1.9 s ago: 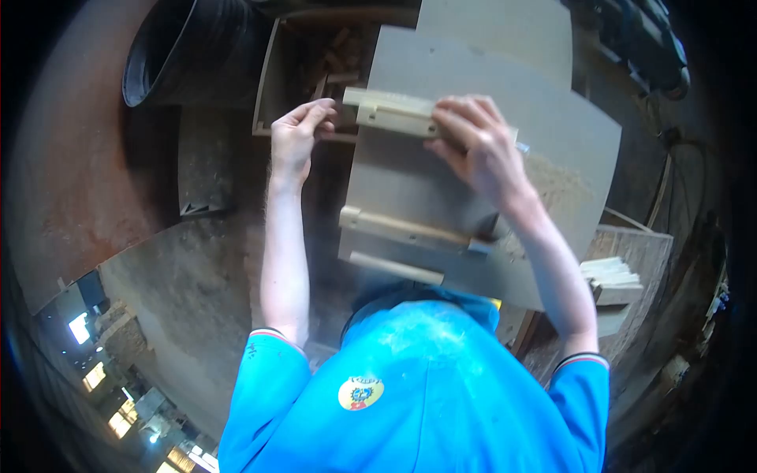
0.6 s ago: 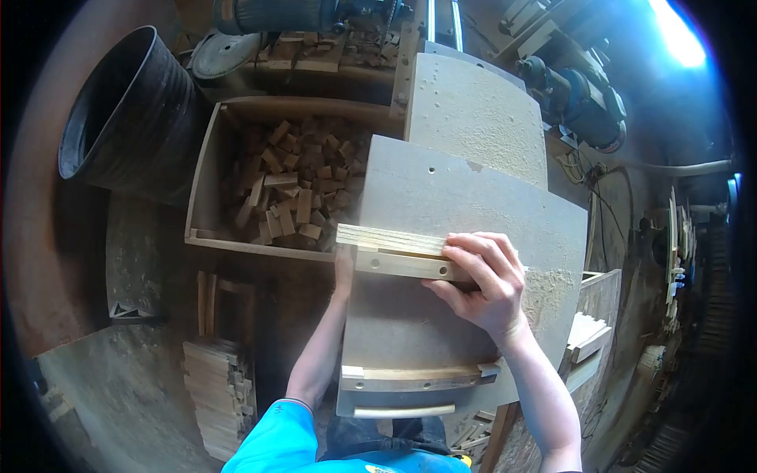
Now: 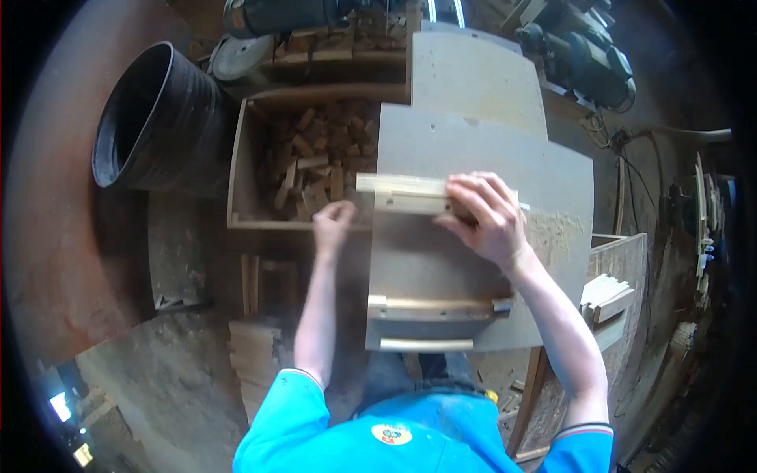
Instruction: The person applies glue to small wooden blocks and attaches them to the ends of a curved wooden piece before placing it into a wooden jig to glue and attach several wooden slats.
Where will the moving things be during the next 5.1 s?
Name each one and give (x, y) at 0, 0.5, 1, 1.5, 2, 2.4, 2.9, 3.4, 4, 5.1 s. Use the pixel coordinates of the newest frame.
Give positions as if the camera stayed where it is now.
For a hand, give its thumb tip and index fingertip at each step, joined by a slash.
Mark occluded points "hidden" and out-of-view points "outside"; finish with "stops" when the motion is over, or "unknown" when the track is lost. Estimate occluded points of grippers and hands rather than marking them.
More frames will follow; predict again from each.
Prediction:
long plywood strip: (428, 187) (429, 150) (420, 104) (423, 65) (417, 18) (414, 5) outside outside (429, 41) (452, 202)
small plywood block: hidden hidden hidden hidden hidden hidden hidden (307, 72) (350, 138) (475, 151)
sliding saw table with wooden fences: (473, 231) (476, 208) (473, 161) (472, 116) (462, 63) (460, 48) (461, 34) (463, 39) (471, 96) (461, 161)
left hand: (353, 208)/(350, 202) (351, 146)/(350, 149) (341, 98)/(343, 105) (350, 57)/(351, 64) (355, 13)/(356, 19) (360, 0)/(359, 7) outside (293, 70)/(299, 72) (338, 144)/(333, 128) (365, 239)/(362, 235)
right hand: (441, 217)/(454, 190) (445, 179)/(449, 155) (444, 124)/(437, 96) (443, 78)/(438, 56) (435, 26)/(433, 12) (434, 12)/(432, 1) (433, 3)/outside (433, 4)/outside (436, 40)/(433, 36) (484, 159)/(481, 149)

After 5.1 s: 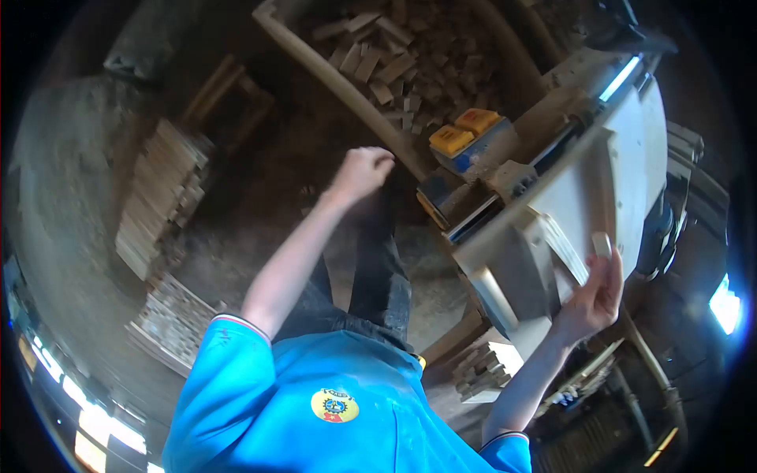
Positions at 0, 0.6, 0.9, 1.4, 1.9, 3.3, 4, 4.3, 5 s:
small plywood block: (601, 245) (621, 163) (617, 153) (614, 145) (637, 108) (657, 61) (653, 56) (659, 70) (652, 72)
sliding saw table with wooden fences: (580, 213) (580, 213) (571, 238) (561, 235) (595, 201) (636, 136) (641, 126) (625, 142) (609, 151)
left hand: (391, 163)/(389, 154) (539, 370)/(551, 369) (534, 339)/(555, 336) (522, 335)/(546, 331) (578, 290)/(597, 284) (655, 196)/(665, 192) (660, 184)/(670, 182) (643, 206)/(656, 203) (631, 232)/(643, 219)
right hand: (600, 261)/(605, 249) (633, 180)/(629, 170) (626, 169)/(626, 159) (624, 164)/(621, 155) (645, 127)/(643, 121) (666, 74)/(660, 70) (660, 69)/(657, 65) (663, 80)/(660, 75) (658, 83)/(654, 79)

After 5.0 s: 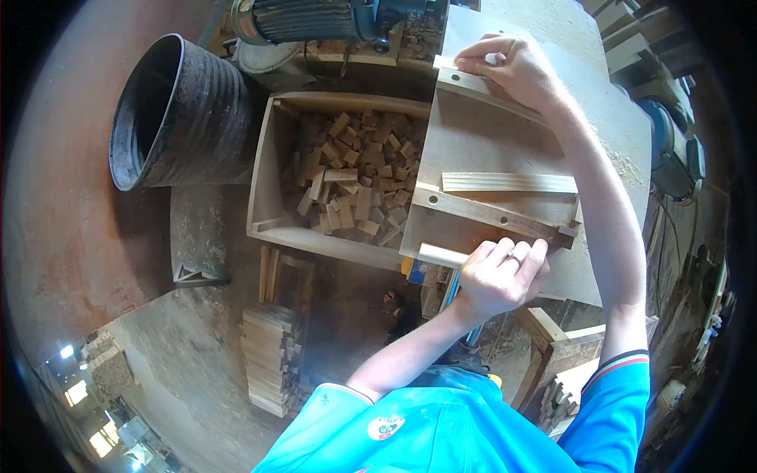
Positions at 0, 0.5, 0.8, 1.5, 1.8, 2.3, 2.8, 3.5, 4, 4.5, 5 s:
small plywood block: (446, 63) (450, 38) (457, 17) hidden hidden hidden hidden (179, 411) (132, 390) (108, 375) (85, 319)
sliding saw table with wooden fences: (530, 144) (534, 117) (534, 94) (537, 118) (543, 188) (543, 188) (543, 188) hidden hidden hidden hidden
left hand: (535, 258)/(539, 238) (542, 219)/(549, 203) (551, 180)/(557, 165) (524, 266)/(520, 252) (418, 266)/(396, 252) (417, 270)/(391, 249) (252, 433)/(249, 427) (178, 417)/(173, 415) (153, 389)/(154, 389) (109, 377)/(108, 376) (86, 321)/(85, 319)
right hand: (458, 66)/(460, 59) (468, 38)/(466, 34) (472, 19)/(472, 19) (478, 44)/(467, 39) (465, 114)/(461, 107) (461, 226)/(452, 214) (260, 426)/(262, 422) (179, 408)/(183, 403) (149, 388)/(152, 383) (128, 327)/(127, 320) (107, 311)/(109, 307)

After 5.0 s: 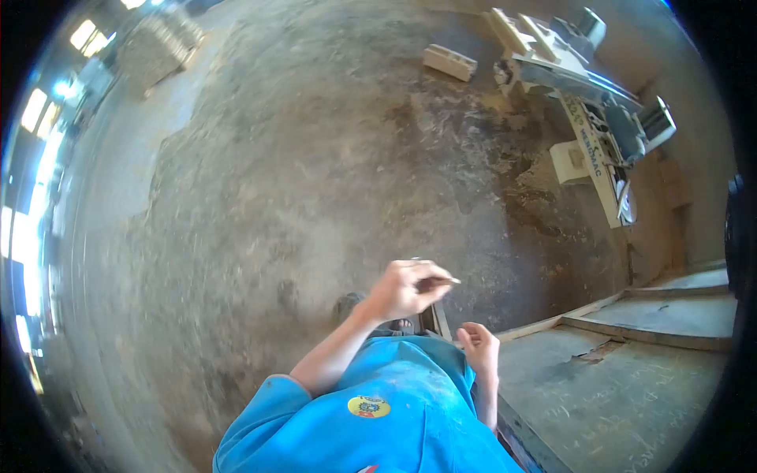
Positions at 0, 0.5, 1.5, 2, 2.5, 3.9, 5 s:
small plywood block: (453, 280) (429, 62) outside (531, 16) stops
white plastic glue bottle: hidden (549, 38) (549, 38) (551, 41) (540, 27) (536, 20) (536, 20)
left hand: (447, 286)/(452, 278) (425, 62)/(427, 60) outside (529, 15)/(531, 15) (530, 23)/(532, 24) (529, 13)/(531, 18) (527, 16)/(529, 19)
right hand: (460, 331)/(465, 326) (439, 258)/(441, 267) (529, 32)/(533, 32) (547, 42)/(552, 41) (535, 28)/(541, 28) (533, 20)/(538, 23) (533, 20)/(537, 23)

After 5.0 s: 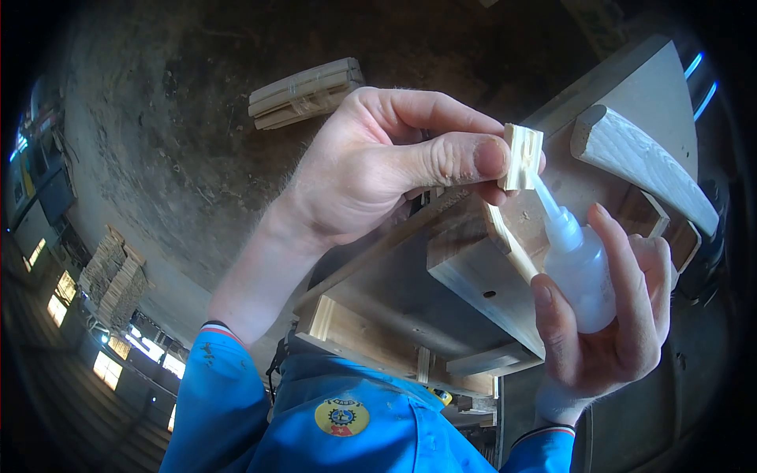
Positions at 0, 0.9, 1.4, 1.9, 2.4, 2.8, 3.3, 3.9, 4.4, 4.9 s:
small plywood block: (522, 157) (547, 143) (553, 140) (555, 143) (562, 139) stops
white plastic glue bottle: (580, 272) (588, 299) (609, 289) stops
curved pale wooden piece: (651, 163) (651, 163) (651, 163) (643, 155) (644, 154) (643, 153) (639, 157) (638, 157) (638, 159) (628, 162)
left hand: (480, 155)/(508, 134) (529, 170)/(536, 151) (546, 153)/(544, 129) (539, 143)/(543, 114) (550, 141)/(549, 116) (553, 139)/(553, 119) (555, 146)/(543, 100) (558, 158)/(546, 99) (567, 149)/(544, 107) (571, 163)/(555, 119)
right hand: (543, 291)/(588, 217) (557, 312)/(611, 283) (689, 291)/(706, 268) (682, 212)/(675, 184) (684, 211)/(675, 189) (684, 213)/(676, 188) (679, 209)/(674, 189) (678, 209)/(673, 191) (677, 209)/(675, 192) (676, 188)/(673, 173)

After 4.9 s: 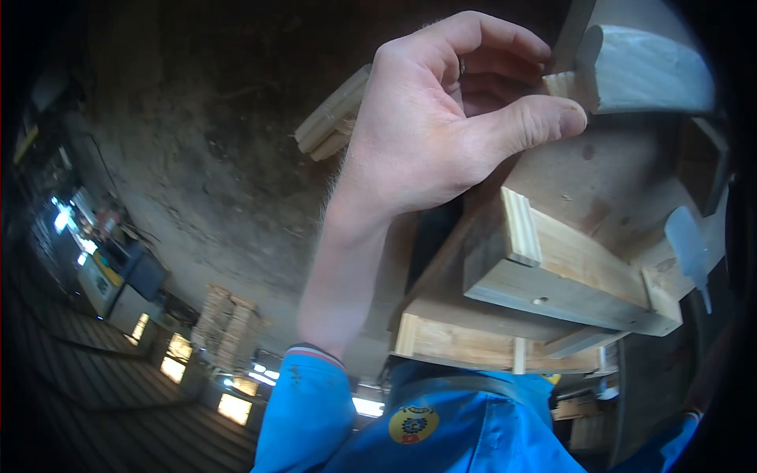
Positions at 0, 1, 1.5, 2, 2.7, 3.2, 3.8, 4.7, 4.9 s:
left hand: (585, 124)/(550, 68) (557, 113)/(540, 60) (585, 111)/(559, 56) (590, 97)/(558, 71) (557, 16)/(576, 41) (564, 8)/(584, 39) (560, 44)/(573, 39) (561, 36)/(567, 28) (583, 132)/(558, 64)

